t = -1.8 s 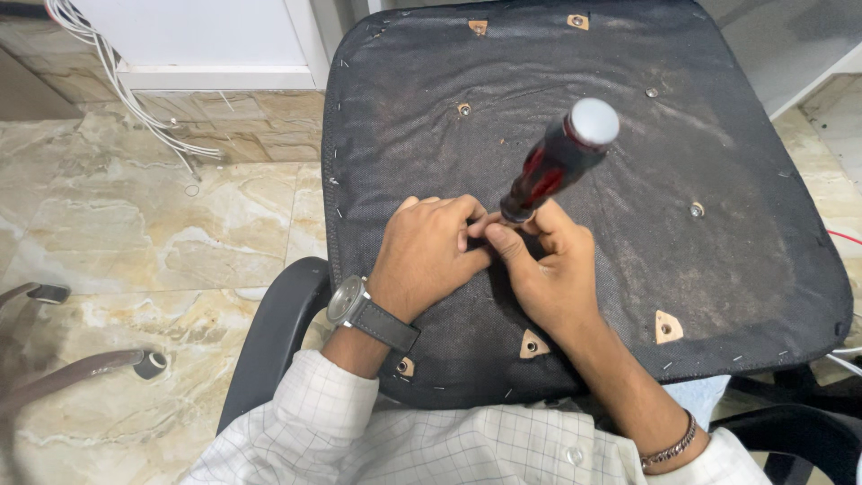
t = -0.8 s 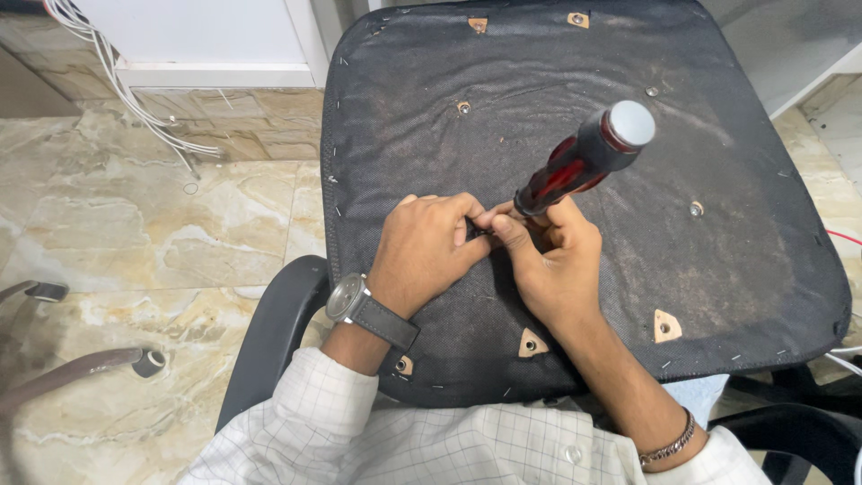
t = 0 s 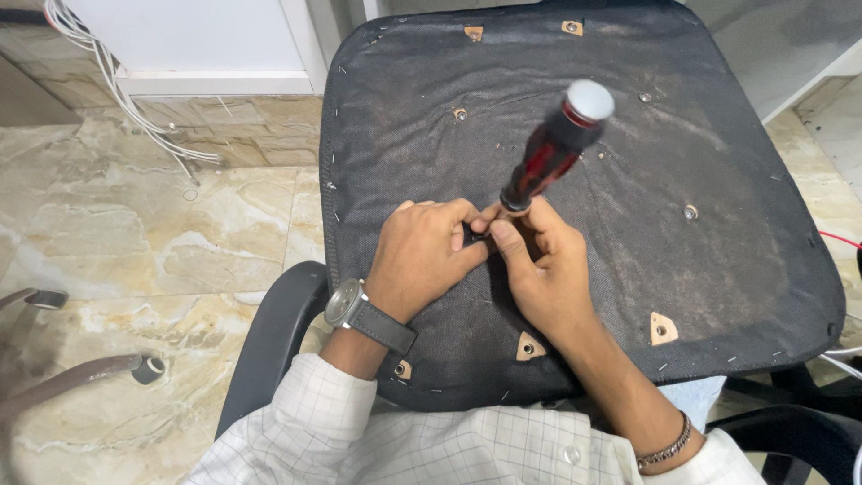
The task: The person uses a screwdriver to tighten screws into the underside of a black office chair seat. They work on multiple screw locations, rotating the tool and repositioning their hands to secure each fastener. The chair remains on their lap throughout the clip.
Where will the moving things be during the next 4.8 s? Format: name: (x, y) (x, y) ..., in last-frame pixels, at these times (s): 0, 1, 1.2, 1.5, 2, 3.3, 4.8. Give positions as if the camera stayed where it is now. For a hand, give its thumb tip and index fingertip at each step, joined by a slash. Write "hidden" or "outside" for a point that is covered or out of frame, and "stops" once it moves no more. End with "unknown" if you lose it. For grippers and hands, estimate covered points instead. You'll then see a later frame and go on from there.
red and black screwdriver: (545, 159) (576, 171) (563, 167) (569, 177) (534, 190) (535, 172) (557, 178)
right hand: (494, 224)/(488, 218) (508, 218)/(508, 211) (501, 218)/(498, 211) (507, 220)/(515, 216) (492, 227)/(502, 219) (489, 228)/(484, 221) (498, 225)/(493, 214)

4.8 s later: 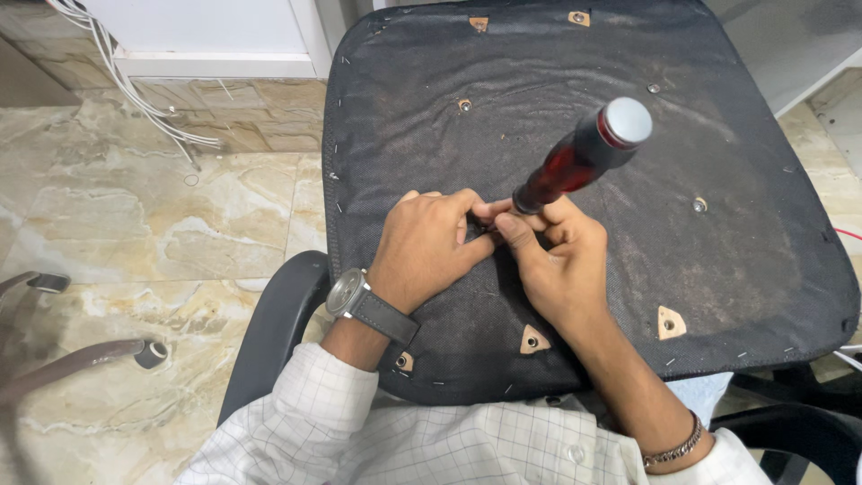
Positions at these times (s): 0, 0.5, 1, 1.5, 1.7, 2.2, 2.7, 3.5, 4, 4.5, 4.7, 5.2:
red and black screwdriver: (566, 168) (533, 174) (564, 141) (639, 168) (625, 160) (603, 183) (585, 185) (546, 181) (567, 190) (527, 180) (534, 174) (563, 194)
right hand: (504, 215)/(499, 204) (488, 222)/(496, 208) (502, 217)/(500, 214) (530, 214)/(529, 210) (522, 219)/(522, 212) (506, 225)/(507, 223) (502, 225)/(501, 223) (496, 230)/(508, 213) (496, 233)/(496, 223) (496, 233)/(501, 224) (495, 229)/(500, 221) (498, 230)/(489, 222)

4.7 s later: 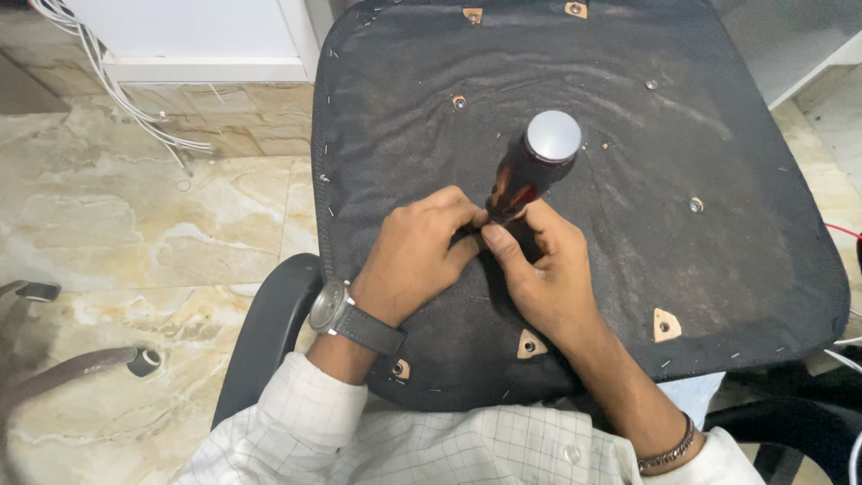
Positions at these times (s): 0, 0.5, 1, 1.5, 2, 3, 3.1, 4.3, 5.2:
red and black screwdriver: (525, 174) (554, 193) (561, 180) (561, 185) (556, 190) (542, 174) (548, 171) (560, 164) (548, 142)

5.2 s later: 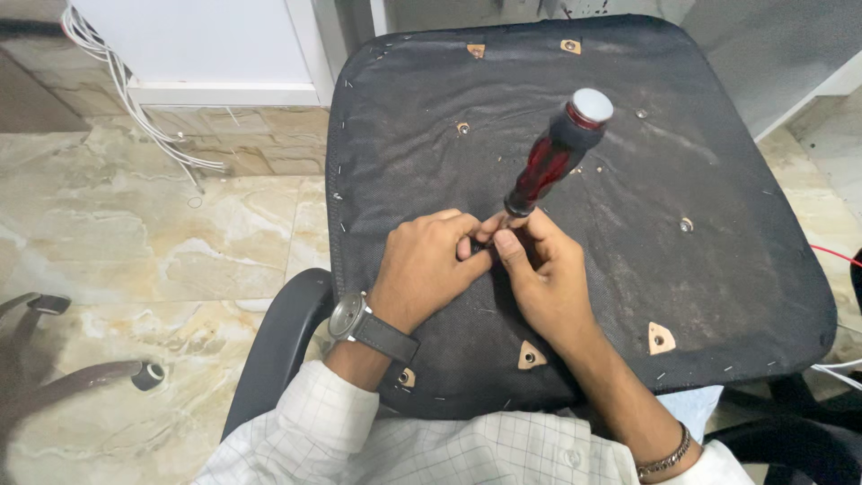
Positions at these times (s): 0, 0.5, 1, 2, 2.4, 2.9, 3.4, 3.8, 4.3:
red and black screwdriver: (547, 164) (547, 185) (496, 197) (554, 191) (560, 213) (618, 204) (627, 201) (606, 196) (596, 201)
left hand: (489, 252)/(477, 243) (488, 252)/(473, 244) (486, 250)/(471, 244) (496, 247)/(482, 239) (511, 254)/(494, 237) (511, 241)/(495, 228) (518, 251)/(499, 233) (503, 242)/(502, 231) (492, 239)/(495, 226)
right hand: (497, 233)/(490, 230) (492, 242)/(485, 236) (481, 240)/(490, 236) (499, 235)/(495, 228) (520, 231)/(519, 228) (544, 226)/(543, 218) (540, 224)/(535, 222) (533, 224)/(524, 222) (522, 226)/(515, 224)

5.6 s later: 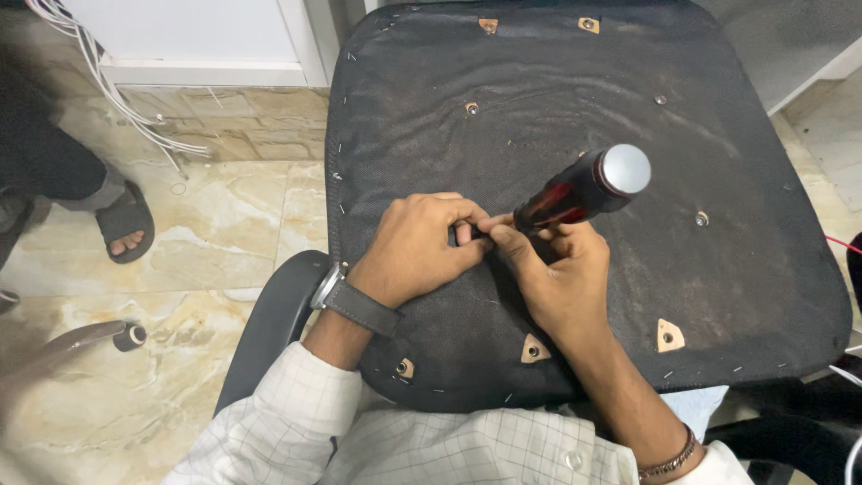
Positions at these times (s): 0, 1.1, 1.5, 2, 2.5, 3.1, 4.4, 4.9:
red and black screwdriver: (566, 198) (584, 173) (542, 183) (561, 186) (610, 165) (562, 158) (562, 129) (611, 159)
left hand: (484, 244)/(486, 228) (491, 246)/(479, 231) (490, 248)/(486, 229) (490, 245)/(484, 229) (497, 243)/(486, 230) (490, 247)/(484, 227) (500, 261)/(478, 246) (500, 249)/(476, 233)
right hand: (499, 228)/(500, 222) (511, 225)/(503, 215) (500, 227)/(502, 215) (501, 227)/(503, 218) (508, 218)/(516, 212) (499, 224)/(500, 217) (507, 223)/(511, 225) (521, 217)/(525, 210)

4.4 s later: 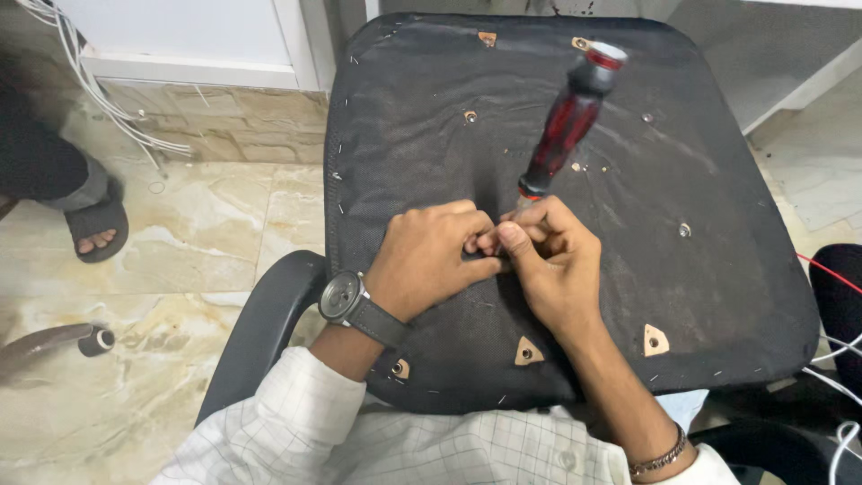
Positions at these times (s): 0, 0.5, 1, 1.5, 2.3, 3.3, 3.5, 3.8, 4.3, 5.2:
red and black screwdriver: (560, 137) (606, 168) (634, 221) (631, 217) (602, 205) (568, 179) (549, 172) (577, 211) (609, 199) (579, 190)
left hand: (497, 264)/(475, 248) (496, 252)/(473, 235) (497, 236)/(476, 229) (494, 240)/(476, 234) (497, 246)/(485, 232) (494, 248)/(484, 233) (497, 245)/(479, 232) (488, 239)/(486, 229) (499, 241)/(493, 229) (501, 239)/(488, 232)
right hand: (505, 226)/(509, 228) (518, 221)/(522, 214) (523, 219)/(523, 215) (517, 224)/(513, 221) (506, 230)/(503, 219) (502, 217)/(500, 217) (496, 223)/(504, 204) (495, 223)/(507, 222) (513, 216)/(515, 218) (499, 221)/(505, 219)

